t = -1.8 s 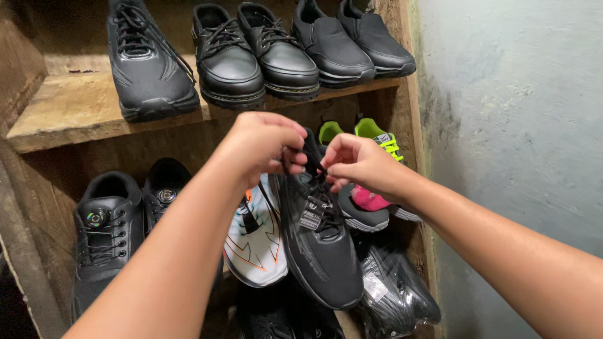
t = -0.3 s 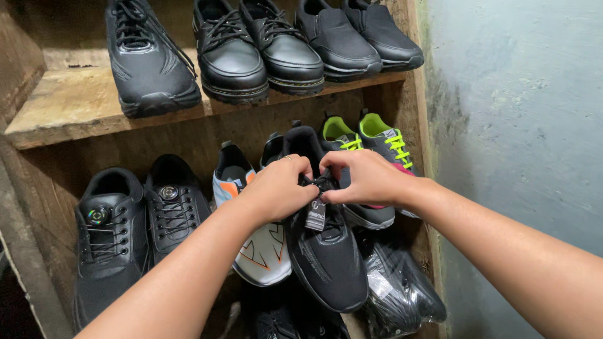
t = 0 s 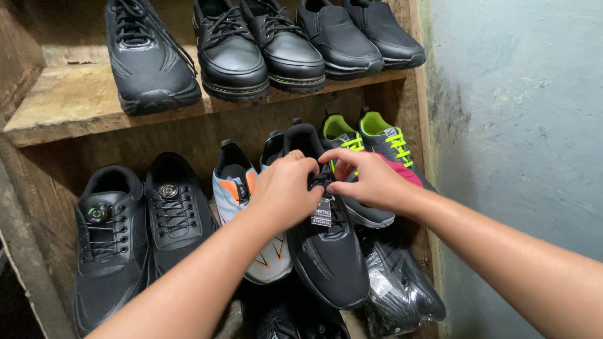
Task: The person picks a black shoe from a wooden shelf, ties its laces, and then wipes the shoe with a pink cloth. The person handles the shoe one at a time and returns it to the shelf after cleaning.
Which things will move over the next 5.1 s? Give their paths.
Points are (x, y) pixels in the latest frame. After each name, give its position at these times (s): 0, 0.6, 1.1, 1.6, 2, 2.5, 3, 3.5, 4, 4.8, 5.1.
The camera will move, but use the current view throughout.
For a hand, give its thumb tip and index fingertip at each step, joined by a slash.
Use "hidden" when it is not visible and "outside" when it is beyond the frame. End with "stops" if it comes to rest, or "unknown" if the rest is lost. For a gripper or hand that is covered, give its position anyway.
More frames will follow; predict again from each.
black sneaker with hang tag: (326, 235) (323, 229) (320, 228) (323, 230) (325, 232) (324, 230) (324, 229) stops
left hand: (318, 189)/(312, 174) (285, 163)/(288, 164) (291, 137)/(298, 145) (327, 151)/(327, 143) (321, 158)/(324, 149) (328, 165)/(322, 162) (289, 179)/(291, 167) (283, 188)/(285, 185) (281, 191)/(283, 191) (305, 134)/(306, 134) (298, 141)/(301, 139)
right hand: (330, 192)/(321, 164) (350, 159)/(348, 157) (357, 153)/(349, 162) (337, 144)/(332, 144) (332, 153)/(341, 154) (336, 161)/(333, 166) (361, 160)/(360, 151) (354, 181)/(348, 178) (359, 159)/(361, 161) (332, 154)/(327, 152) (311, 128)/(305, 124)

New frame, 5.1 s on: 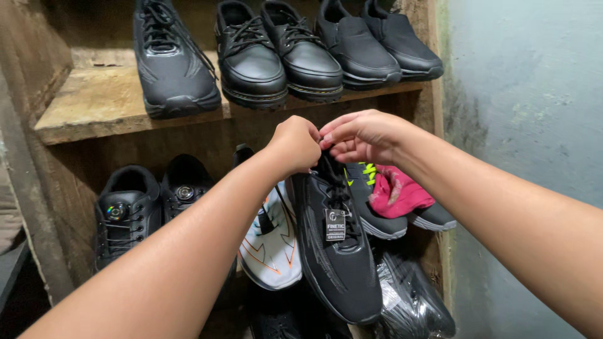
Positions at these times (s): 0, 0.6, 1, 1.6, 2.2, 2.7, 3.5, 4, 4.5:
left hand: (315, 151)/(318, 149) (310, 167)/(320, 152) (319, 166)/(322, 165) (334, 191)/(329, 175) (340, 187)/(336, 178) (338, 176)/(332, 174) (315, 177)/(313, 179) (321, 176)/(320, 168) (329, 199)/(326, 175)
right hand: (330, 139)/(323, 135) (348, 157)/(327, 160) (353, 213)/(341, 203) (338, 166)/(341, 163) (354, 166)/(346, 164) (351, 191)/(345, 183) (331, 219)/(336, 172) (336, 218)/(330, 174) (340, 223)/(333, 180)

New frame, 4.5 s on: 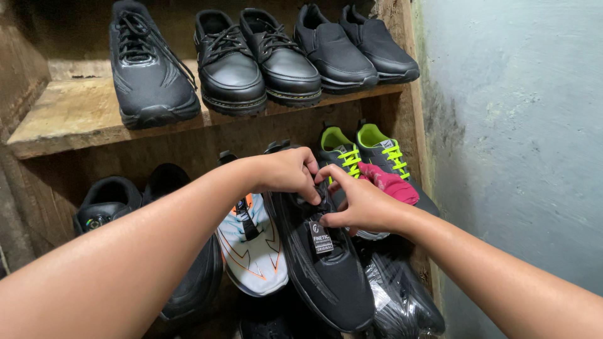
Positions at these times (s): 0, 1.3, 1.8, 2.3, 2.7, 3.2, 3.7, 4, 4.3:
black sneaker with hang tag: (322, 245) (322, 243) (323, 244) (324, 243) (326, 244) (326, 250) (328, 233) (364, 195) (383, 194)
left hand: (314, 201)/(310, 177) (308, 180)/(311, 178) (318, 203)/(308, 196) (318, 205)/(314, 190) (316, 200)/(313, 191) (314, 204)/(312, 190) (329, 186)/(318, 177) (364, 133)/(350, 122) (376, 106)/(351, 103)
right hand: (324, 224)/(317, 182) (323, 218)/(317, 176) (324, 221)/(319, 180) (325, 219)/(318, 180) (325, 219)/(315, 174) (334, 243)/(341, 208) (358, 246)/(350, 220) (406, 221)/(374, 192) (444, 213)/(389, 192)

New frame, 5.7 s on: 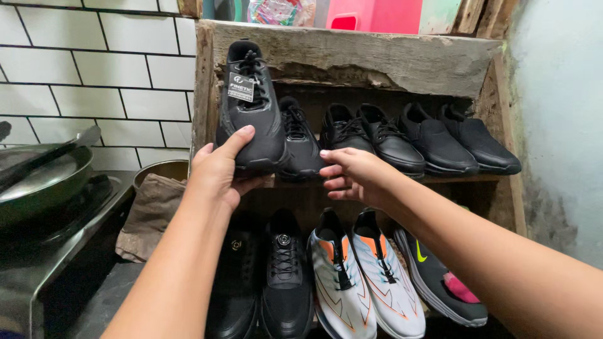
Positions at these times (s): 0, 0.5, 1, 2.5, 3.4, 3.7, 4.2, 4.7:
black sneaker with hang tag: (251, 111) (240, 146) (240, 145) hidden (272, 150) stops
black lace-up sneaker without tag: (297, 139) (297, 139) (297, 144) (495, 263) (400, 282) (396, 286) (399, 282) (395, 281)
left hand: (249, 129)/(242, 132) (236, 159)/(234, 164) (232, 157)/(233, 164) (534, 280)/(454, 225) (422, 270)/(406, 257) (405, 267)/(380, 244) (396, 240)/(402, 228) (389, 250)/(397, 230)
right hand: (324, 151)/(325, 159) (326, 164)/(330, 184) (313, 159)/(303, 171) outside/(526, 335) (489, 280)/(480, 278) (454, 255)/(450, 253) (418, 237)/(412, 229) (520, 181)/(517, 180)

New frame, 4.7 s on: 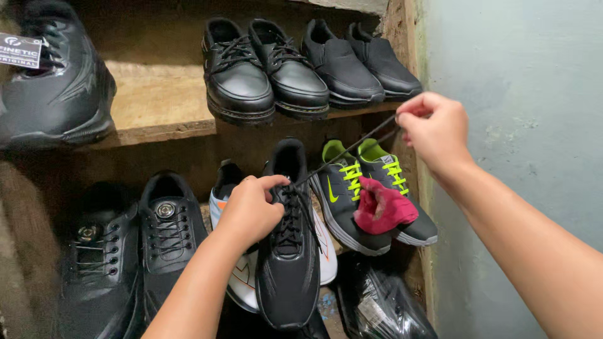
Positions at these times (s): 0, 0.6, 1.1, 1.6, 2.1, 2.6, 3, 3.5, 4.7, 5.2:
black lace-up sneaker without tag: (287, 235) (293, 237) (287, 234) (287, 231) (286, 228) (282, 235) (282, 233) (284, 236) (292, 243) (296, 244)
left hand: (275, 208)/(284, 183) (293, 185)/(288, 182) (258, 183)/(251, 193) (276, 182)/(274, 183) (257, 180)/(257, 187) (270, 187)/(273, 176) (268, 193)/(278, 190) (278, 186)/(279, 186) (287, 181)/(291, 179) (289, 212)/(279, 213)
right hand: (401, 116)/(400, 115) (302, 211)/(309, 204) (329, 196)/(321, 198) (301, 197)/(306, 193) (318, 175)/(311, 173) (314, 196)/(307, 183) (305, 188)/(296, 179) (305, 189)/(299, 181) (315, 200)/(308, 185) (313, 208)/(316, 204)

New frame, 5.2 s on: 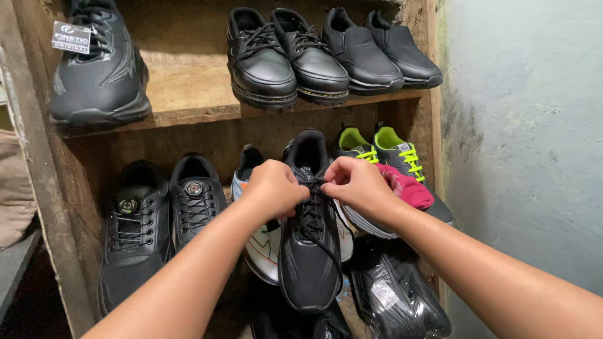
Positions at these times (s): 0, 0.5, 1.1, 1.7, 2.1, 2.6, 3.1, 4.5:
black lace-up sneaker without tag: (309, 222) (304, 224) (297, 225) (299, 224) (294, 224) (293, 224) (296, 224) (300, 224)
left hand: (304, 191)/(294, 192) (295, 181)/(287, 185) (268, 190)/(265, 195) (253, 155)/(244, 165) (273, 143)/(286, 140) (299, 157)/(299, 149) (298, 157)/(300, 151) (263, 184)/(267, 176)
right hand: (327, 188)/(330, 185) (320, 198)/(326, 199) (344, 167)/(340, 169) (357, 187)/(356, 194) (333, 158)/(318, 154) (313, 157)/(309, 147) (319, 146)/(321, 142) (335, 173)/(331, 173)

